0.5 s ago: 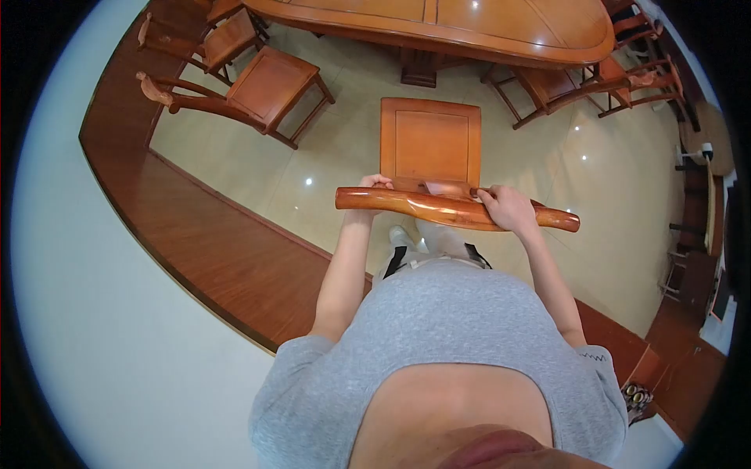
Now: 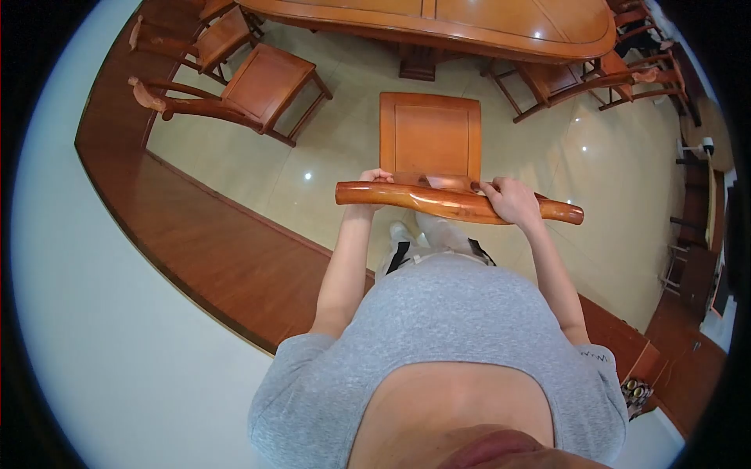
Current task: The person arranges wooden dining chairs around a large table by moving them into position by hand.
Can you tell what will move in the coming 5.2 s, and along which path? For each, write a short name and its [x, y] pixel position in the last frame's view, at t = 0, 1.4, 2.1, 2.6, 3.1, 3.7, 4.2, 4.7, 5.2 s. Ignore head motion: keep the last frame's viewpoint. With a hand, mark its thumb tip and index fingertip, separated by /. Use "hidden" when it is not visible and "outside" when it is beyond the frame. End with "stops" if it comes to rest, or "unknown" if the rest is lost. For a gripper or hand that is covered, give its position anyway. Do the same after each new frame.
wooden dining chair: [431, 156] [432, 150] [432, 147] [431, 148] [433, 153] [428, 167] [415, 170] stops
wooden dining chair: [557, 82] [557, 82] [557, 82] [557, 82] [557, 82] [557, 82] [557, 82] [566, 82] [579, 98]
left hand: [383, 172]/[383, 176] [381, 162]/[384, 164] [349, 183]/[366, 178] [375, 166]/[359, 176] [397, 167]/[384, 173] [379, 172]/[375, 175] [477, 218]/[480, 218] [598, 84]/[588, 92] [632, 109]/[635, 113]
right hand: [485, 184]/[496, 196] [491, 180]/[504, 188] [562, 204]/[570, 207] [552, 216]/[563, 201] [554, 216]/[563, 200] [582, 208]/[570, 197] [618, 137]/[615, 133] [635, 64]/[636, 65] [656, 109]/[655, 110]

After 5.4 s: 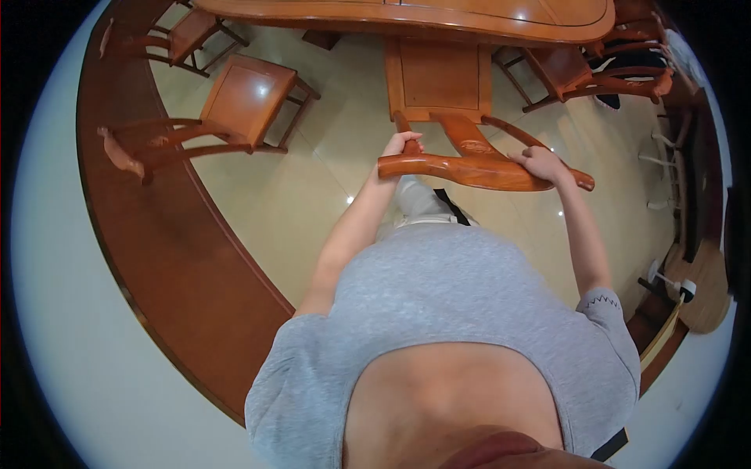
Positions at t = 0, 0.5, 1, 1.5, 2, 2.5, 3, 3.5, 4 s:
wooden dining chair: [446, 108] [440, 166] [438, 169] [441, 178] [450, 195] [453, 208] [439, 280] stops
left hand: [418, 134]/[417, 141] [400, 227]/[399, 228] [396, 219]/[397, 217] [393, 214]/[406, 211] [385, 220]/[400, 225] [379, 223]/[392, 215] [415, 290]/[422, 289] [440, 376]/[442, 373] [460, 394]/[459, 392]
right hand: [511, 155]/[526, 165] [486, 254]/[501, 264] [485, 248]/[501, 258] [491, 250]/[501, 251] [485, 261]/[498, 261] [489, 270]/[498, 265] [473, 298]/[479, 285] [444, 382]/[441, 377] [448, 410]/[444, 407]

